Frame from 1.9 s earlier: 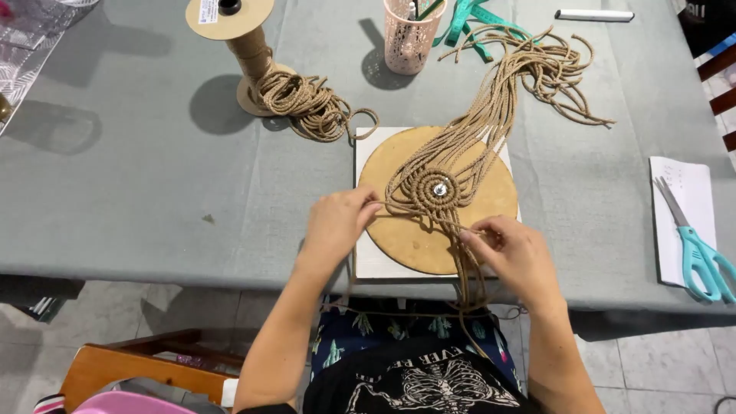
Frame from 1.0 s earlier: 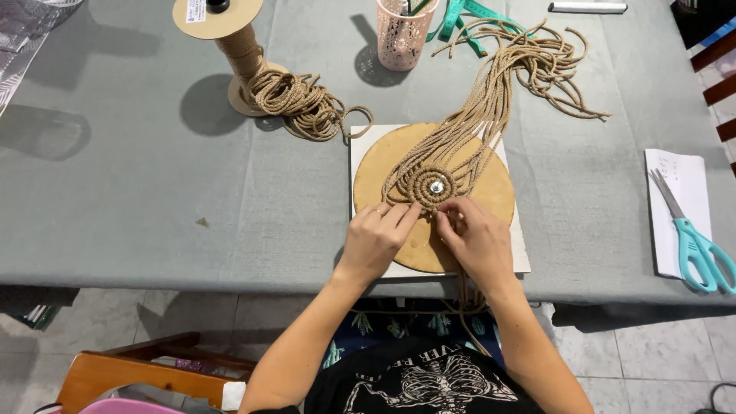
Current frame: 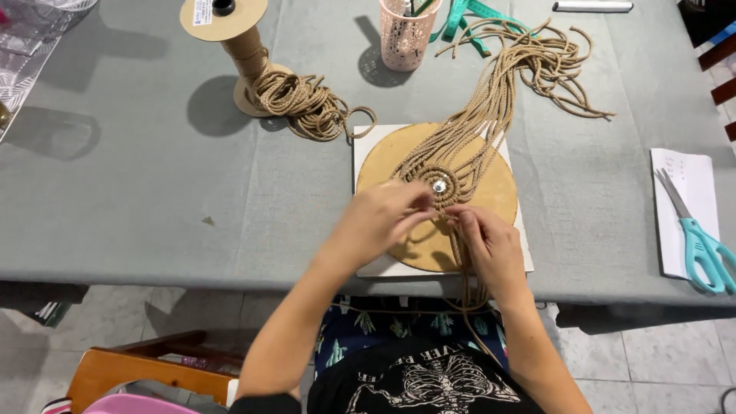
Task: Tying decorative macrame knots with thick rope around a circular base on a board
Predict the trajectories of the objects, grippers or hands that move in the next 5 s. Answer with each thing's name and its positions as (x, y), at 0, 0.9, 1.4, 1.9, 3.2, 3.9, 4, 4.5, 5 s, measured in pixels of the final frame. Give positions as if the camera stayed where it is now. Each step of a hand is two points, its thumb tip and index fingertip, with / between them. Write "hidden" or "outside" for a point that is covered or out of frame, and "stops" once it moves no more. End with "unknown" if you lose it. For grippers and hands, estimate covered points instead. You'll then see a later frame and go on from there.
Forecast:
left hand: (428, 216)/(434, 198) (437, 232)/(433, 224) (256, 255)/(236, 281) (445, 233)/(441, 221) (414, 221)/(412, 210) (433, 259)/(428, 224) (436, 254)/(430, 222) (446, 268)/(454, 242) (368, 114)/(357, 92)
right hand: (464, 213)/(447, 211) (448, 220)/(449, 218) (454, 214)/(453, 215) (449, 213)/(443, 217) (433, 213)/(441, 208) (446, 227)/(456, 221) (446, 222)/(458, 219) (458, 224)/(456, 211) (462, 211)/(456, 214)

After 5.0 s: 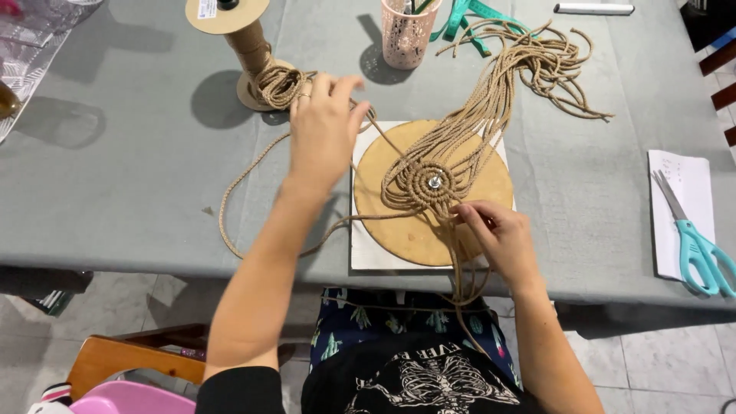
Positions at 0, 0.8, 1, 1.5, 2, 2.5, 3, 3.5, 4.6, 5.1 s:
left hand: (368, 108)/(358, 86) (446, 214)/(441, 212) (438, 223)/(440, 214) (341, 279)/(335, 259) (447, 255)/(438, 227) (420, 224)/(413, 201) (413, 209)/(422, 211) (396, 241)/(395, 239) (443, 206)/(441, 202) (434, 246)/(422, 246)
right hand: (460, 206)/(454, 209) (447, 221)/(448, 216) (445, 228)/(445, 220) (456, 227)/(456, 227) (446, 221)/(448, 222) (444, 222)/(446, 203) (440, 212)/(437, 201) (435, 209)/(442, 206) (450, 220)/(453, 213) (449, 217)/(456, 204)

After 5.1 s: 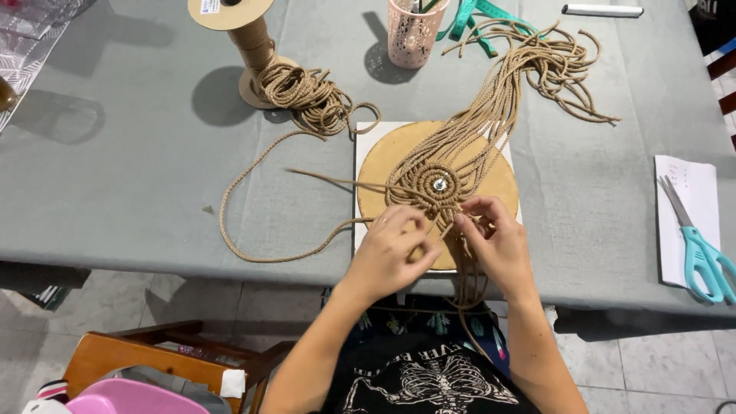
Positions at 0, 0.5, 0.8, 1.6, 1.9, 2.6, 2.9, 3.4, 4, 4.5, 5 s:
left hand: (439, 249)/(426, 248) (363, 234)/(355, 215) (415, 226)/(413, 219) (413, 223)/(409, 228) (432, 214)/(427, 196) (442, 261)/(431, 222) (431, 247)/(427, 220) (474, 290)/(476, 268) (450, 234)/(451, 208) (444, 213)/(446, 210) (448, 250)/(434, 250)
right hand: (454, 219)/(462, 206) (449, 218)/(455, 205) (459, 211)/(456, 199) (440, 212)/(447, 208) (444, 213)/(451, 210) (460, 224)/(460, 212) (450, 233)/(461, 231) (462, 212)/(441, 212) (457, 214)/(454, 199) (457, 218)/(454, 213) (454, 224)/(453, 221)

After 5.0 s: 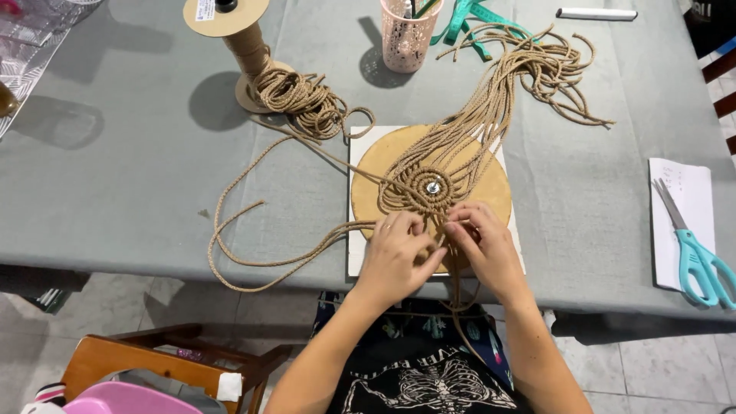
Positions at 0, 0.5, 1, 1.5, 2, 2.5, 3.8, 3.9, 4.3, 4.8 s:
left hand: (441, 251)/(428, 251) (345, 302)/(343, 279) (407, 219)/(402, 217) (423, 216)/(423, 216) (386, 286)/(389, 281) (441, 206)/(446, 201) (369, 314)/(365, 308) (424, 269)/(412, 257) (404, 218)/(401, 212) (433, 231)/(421, 222)
right hand: (448, 226)/(447, 222) (449, 220)/(446, 222) (455, 231)/(456, 217) (443, 218)/(441, 209) (435, 215)/(439, 211) (461, 212)/(458, 199) (450, 218)/(450, 223) (445, 219)/(446, 219) (464, 213)/(453, 207) (444, 217)/(444, 205)

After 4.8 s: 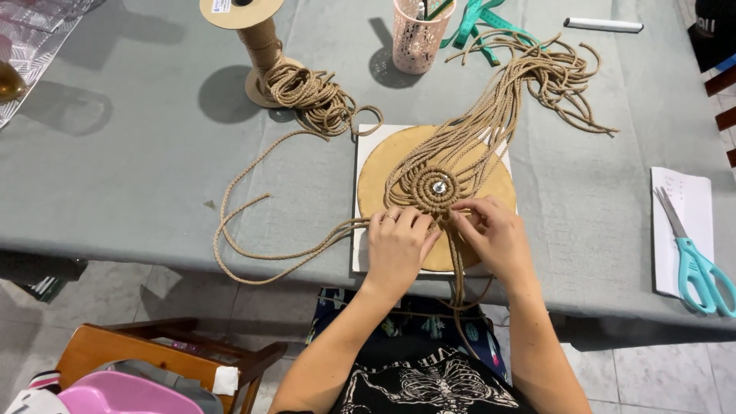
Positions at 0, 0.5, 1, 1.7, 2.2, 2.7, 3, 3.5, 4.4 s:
left hand: (440, 232)/(428, 222) (420, 263)/(412, 257) (440, 214)/(426, 191) (474, 280)/(481, 270) (331, 98)/(309, 63) (451, 219)/(452, 209) (459, 258)/(456, 231) (346, 333)/(334, 298) (439, 217)/(438, 212)
right hand: (452, 219)/(452, 207) (443, 214)/(451, 211) (450, 230)/(463, 228) (458, 219)/(462, 208) (471, 214)/(465, 215) (456, 235)/(456, 227) (465, 223)/(465, 222) (465, 219)/(463, 220) (460, 226)/(455, 211)

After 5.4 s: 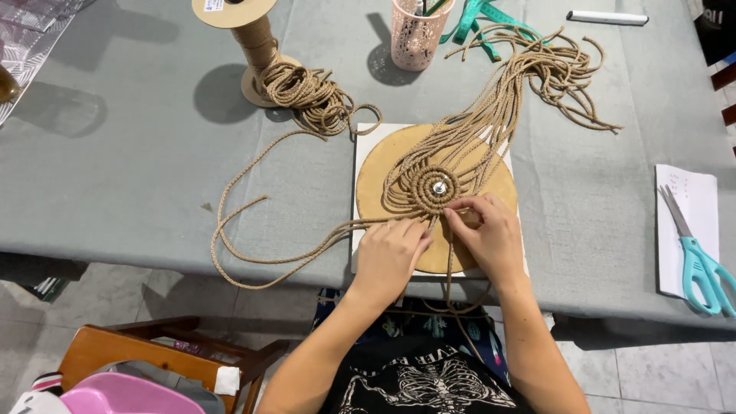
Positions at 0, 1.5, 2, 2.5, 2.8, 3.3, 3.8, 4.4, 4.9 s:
left hand: (432, 238)/(424, 235) (452, 233)/(445, 226) (350, 364)/(327, 376) (428, 215)/(427, 211) (433, 226)/(431, 210) (430, 238)/(427, 233) (440, 220)/(424, 209) (415, 211)/(408, 201) (451, 284)/(465, 261)
right hand: (447, 214)/(450, 206) (458, 219)/(458, 221) (462, 210)/(459, 220) (466, 207)/(458, 208) (457, 222)/(457, 206) (450, 212)/(453, 205) (452, 216)/(463, 209) (447, 245)/(456, 241) (457, 229)/(456, 215)

